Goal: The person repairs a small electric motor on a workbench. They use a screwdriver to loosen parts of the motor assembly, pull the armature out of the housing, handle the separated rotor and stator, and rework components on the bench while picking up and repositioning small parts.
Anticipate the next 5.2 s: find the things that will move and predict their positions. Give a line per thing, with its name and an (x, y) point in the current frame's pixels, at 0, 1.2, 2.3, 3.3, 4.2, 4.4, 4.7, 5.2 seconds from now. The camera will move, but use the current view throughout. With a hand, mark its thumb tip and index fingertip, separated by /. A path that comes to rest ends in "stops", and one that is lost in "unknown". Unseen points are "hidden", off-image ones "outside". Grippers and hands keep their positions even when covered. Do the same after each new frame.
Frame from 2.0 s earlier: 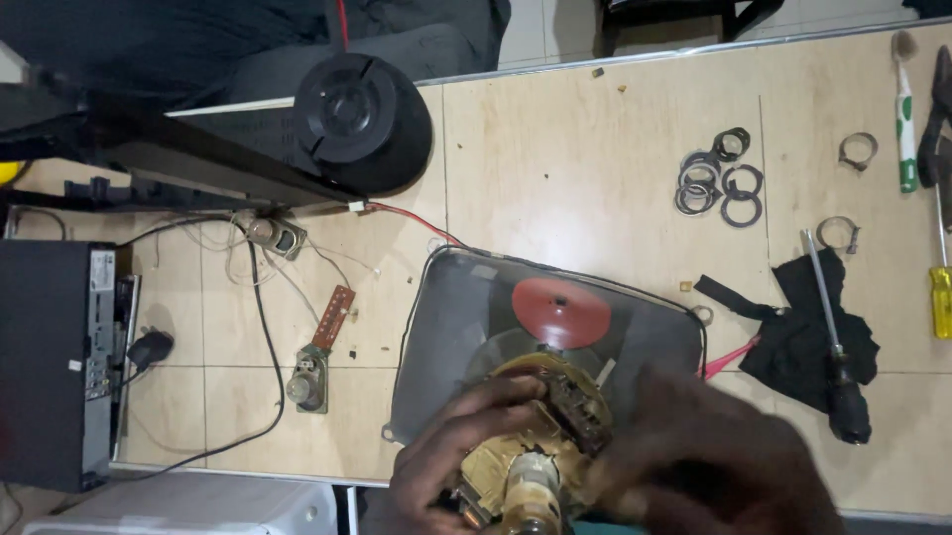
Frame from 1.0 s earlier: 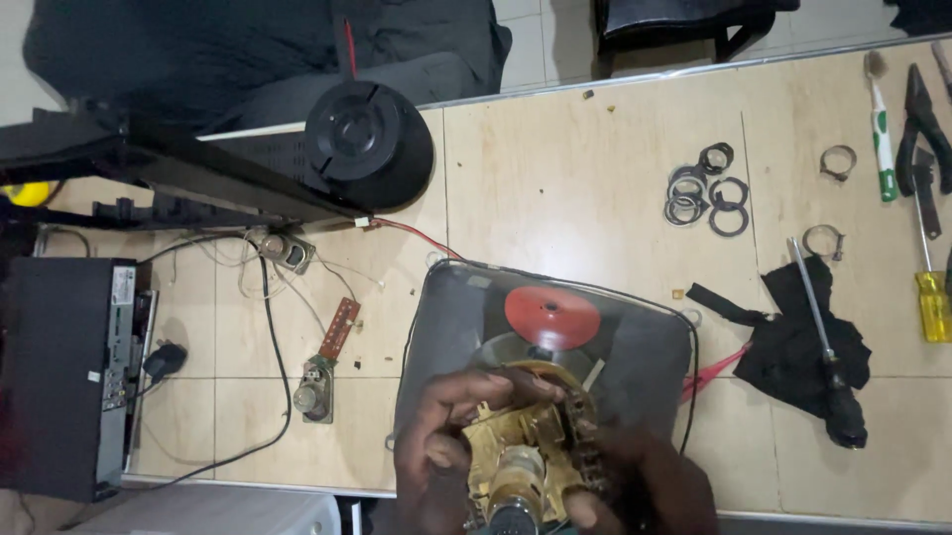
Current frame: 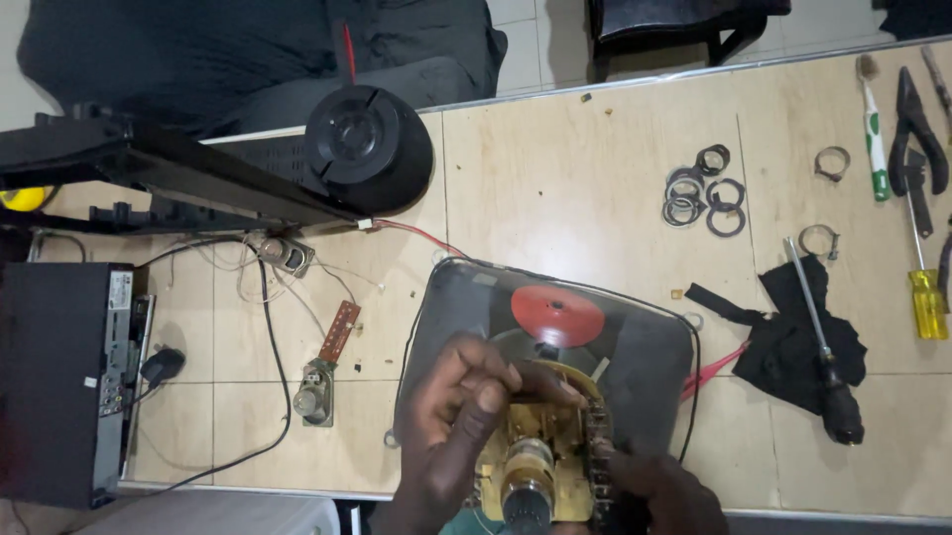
grey CRT picture tube: (547, 364) (545, 409) (572, 417) (552, 416) (551, 418) (547, 413) (553, 415) (558, 417)
yellowish deflection yoke coil: (541, 443) (538, 454) (554, 463) (539, 462) (534, 462) (533, 460) (537, 461) (539, 466)
thin metal rod tool: hidden (591, 468) (665, 501) (663, 492) (637, 491) outside (671, 522) outside
left hand: (495, 389)/(515, 388) (510, 428)/(490, 406) (509, 428)/(489, 414) (500, 432)/(483, 418) stops
right hand: (603, 494)/(612, 450) (633, 506)/(604, 482) (683, 524)/(665, 497) (610, 503)/(602, 483) (586, 496)/(575, 477) outside/(624, 534) (627, 521)/(622, 505) outside/(577, 532)

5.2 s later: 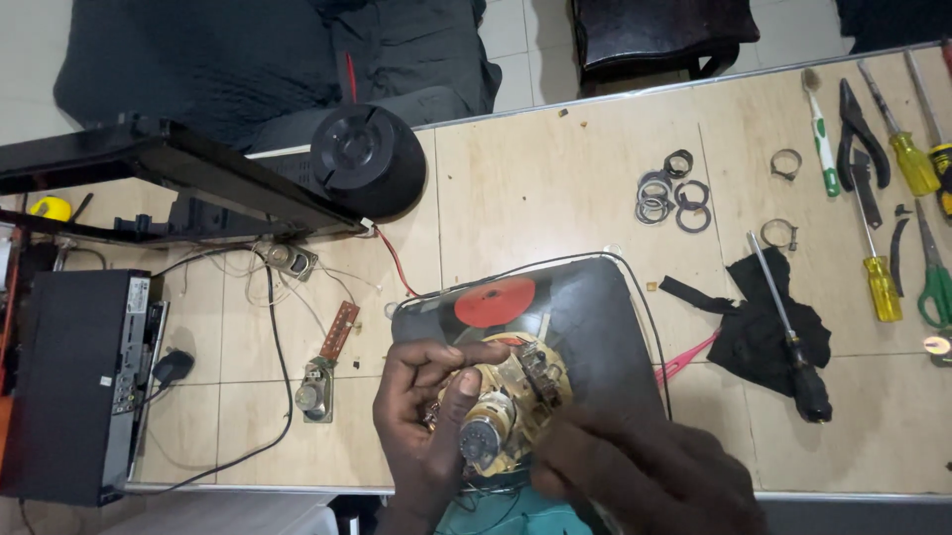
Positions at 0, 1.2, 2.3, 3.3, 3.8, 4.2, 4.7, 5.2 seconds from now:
grey CRT picture tube: (524, 363) (523, 364) (514, 344) (508, 349) (519, 348) (519, 361) stops
yellowish deflection yoke coil: (507, 404) (496, 389) (506, 386) (497, 386) (494, 400) (509, 397) stops
thin metal rod tool: (583, 493) hidden (656, 361) (601, 433) (627, 441) (649, 448) (624, 427) (605, 436)
right hand: (525, 471)/(537, 451) (509, 439)/(522, 442) (677, 349)/(669, 332) (549, 429)/(564, 423) (499, 387)/(529, 380) (605, 453)/(600, 436) (561, 403)/(596, 416) (588, 436)/(583, 421)

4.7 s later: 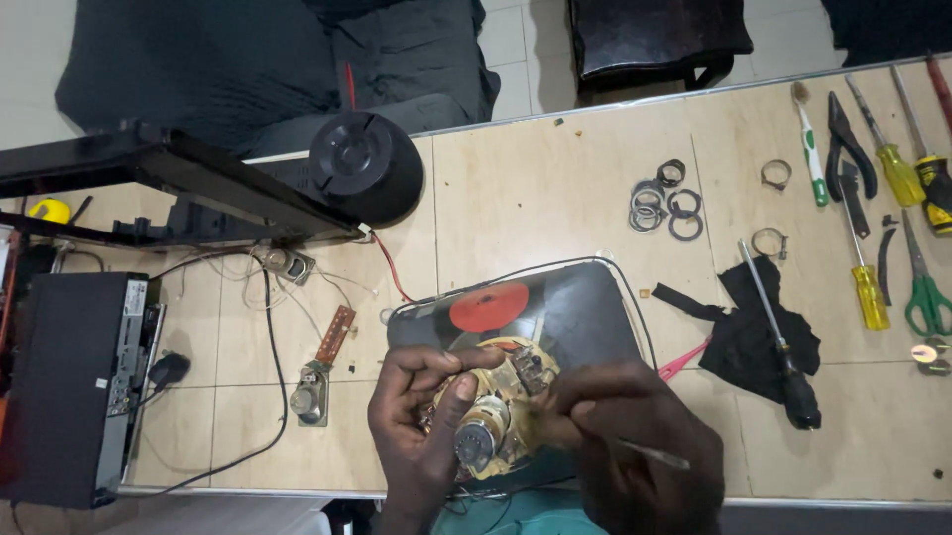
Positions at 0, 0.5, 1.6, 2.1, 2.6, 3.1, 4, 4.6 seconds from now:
grey CRT picture tube: (515, 372) (514, 376) (518, 377) (518, 377) (528, 363) (515, 349) (436, 395) (432, 407)
yellowish deflection yoke coil: (498, 407) (496, 408) (497, 410) (504, 412) (505, 399) (499, 389) (467, 411) (483, 422)
thin metal rod tool: (610, 438) (589, 450) (579, 488) (622, 463) (565, 454) (564, 438) hidden hidden
left hand: (469, 377)/(452, 372) (465, 380)/(448, 374) (466, 379)/(452, 373) (466, 385)/(451, 379) (468, 375)/(455, 369) (463, 372)/(452, 367) (356, 405)/(483, 350) (389, 379)/(494, 362)
right hand: (549, 415)/(582, 427) (574, 447)/(571, 432) (544, 449)/(546, 462) (607, 457)/(594, 446) (587, 469)/(563, 442) (591, 460)/(569, 442) (530, 449)/(548, 343) (544, 455)/(571, 362)

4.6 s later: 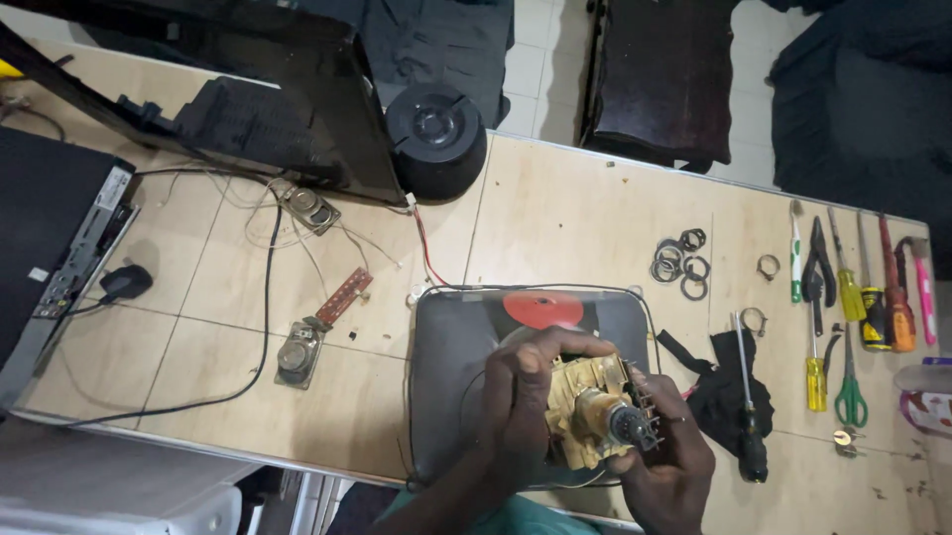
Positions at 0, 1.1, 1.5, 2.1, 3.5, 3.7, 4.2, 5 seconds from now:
grey CRT picture tube: (533, 386) (565, 408) (576, 413) (605, 422) (583, 401) (570, 399) (618, 430) (547, 417)
yellowish deflection yoke coil: (592, 410) (597, 413) (593, 407) (597, 404) (619, 377) (611, 370) (577, 382) (580, 381)
left hand: (528, 347)/(607, 357) (602, 448)/(603, 348) (613, 514)/(613, 335) (602, 521)/(574, 327) (669, 413)/(591, 331) (663, 401)/(584, 326) (628, 421)/(556, 330) (633, 421)/(565, 329)
right hand: (616, 455)/(637, 377) (600, 444)/(630, 395) (591, 452)/(621, 396) (678, 421)/(682, 416) (638, 325)/(617, 328) (642, 346)/(618, 340) (645, 315)/(639, 276) (620, 301)/(612, 310)

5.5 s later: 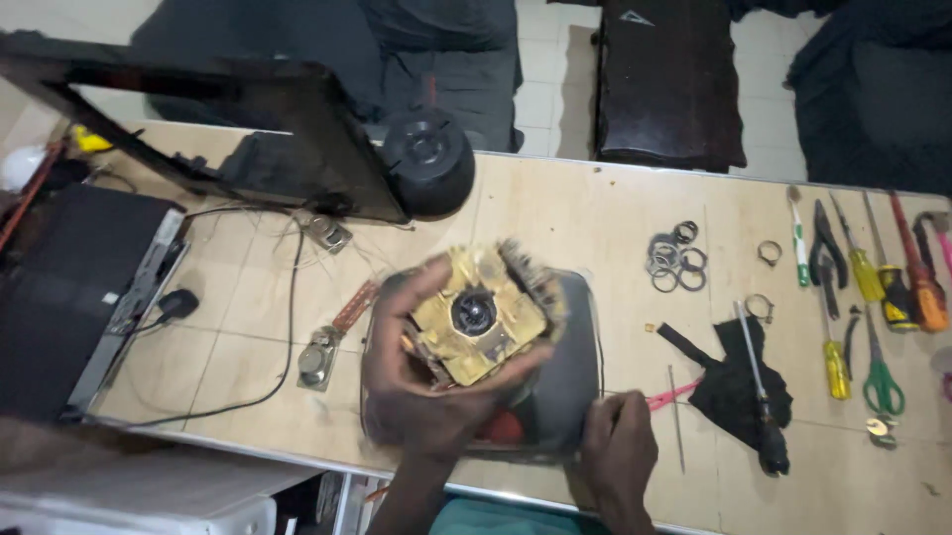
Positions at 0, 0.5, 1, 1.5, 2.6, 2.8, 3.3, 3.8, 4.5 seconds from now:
grey CRT picture tube: (488, 372) (465, 416) (429, 374) (394, 338) (396, 330) (386, 324) (378, 324) (369, 330) (407, 328)
yellowish deflection yoke coil: (479, 315) (450, 251) (337, 200) (207, 255) (250, 282) (252, 282) (252, 287) (262, 288) (262, 288)
left hand: (545, 351)/(444, 268) (501, 291)/(418, 189) (360, 245)/(279, 122) (225, 274)/(153, 219) (267, 288)/(215, 258) (264, 287)/(213, 260) (259, 290)/(208, 264) (221, 294)/(175, 266) (435, 315)/(442, 312)
right hand: (606, 402)/(609, 415) (533, 342)/(547, 272) (482, 351)/(480, 299) (486, 343)/(478, 308) (491, 352)/(489, 317) (470, 338)/(474, 313) (462, 343)/(478, 305) (474, 356)/(486, 295) (539, 366)/(538, 349)

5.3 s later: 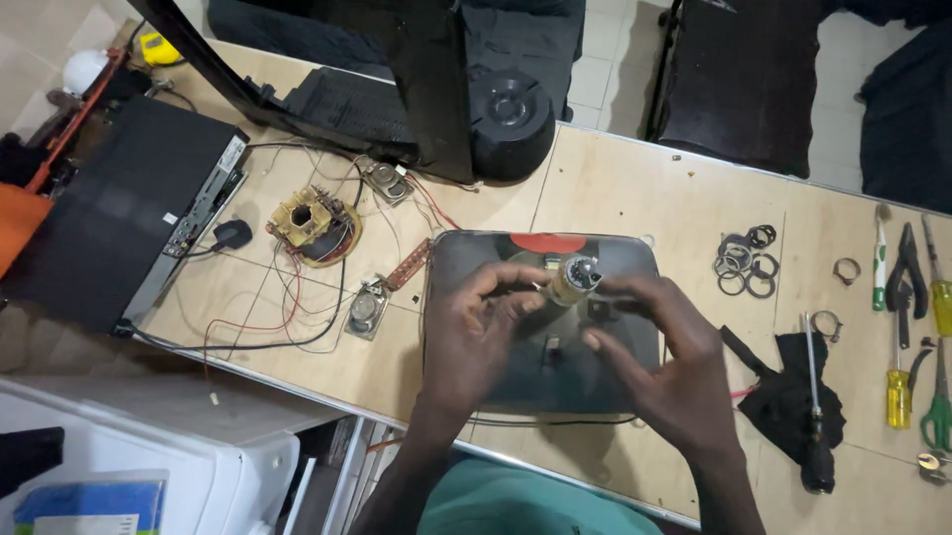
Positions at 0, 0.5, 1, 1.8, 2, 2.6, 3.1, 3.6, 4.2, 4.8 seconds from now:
grey CRT picture tube: (543, 324) (539, 324) (537, 328) (598, 335) (625, 334) (652, 333) (648, 337) (651, 343) (642, 329) (698, 311)
black-handled screwdriver: (815, 413) (815, 413) (815, 413) (815, 413) (815, 413) (845, 426) (908, 450) outside stops
black cloth rag: (788, 400) (788, 400) (788, 400) (788, 400) (788, 400) (788, 400) (788, 400) (798, 389) (809, 367) (706, 296)
left hand: (538, 292)/(547, 282) (541, 279)/(548, 275) (527, 284)/(549, 273) (577, 305)/(567, 272) (623, 313)/(582, 232) (638, 234)/(615, 269) (643, 263)/(616, 291) (650, 225)/(625, 291) (671, 252)/(617, 302) (733, 270)/(673, 308)
right hand: (584, 340)/(602, 284) (559, 314)/(574, 271) (562, 317)/(581, 279) (655, 327)/(685, 292) (782, 359)/(804, 347) (800, 449)/(820, 436) (840, 473)/(873, 471) (809, 427)/(828, 414) (873, 384)/(884, 374) (711, 289)/(703, 274)

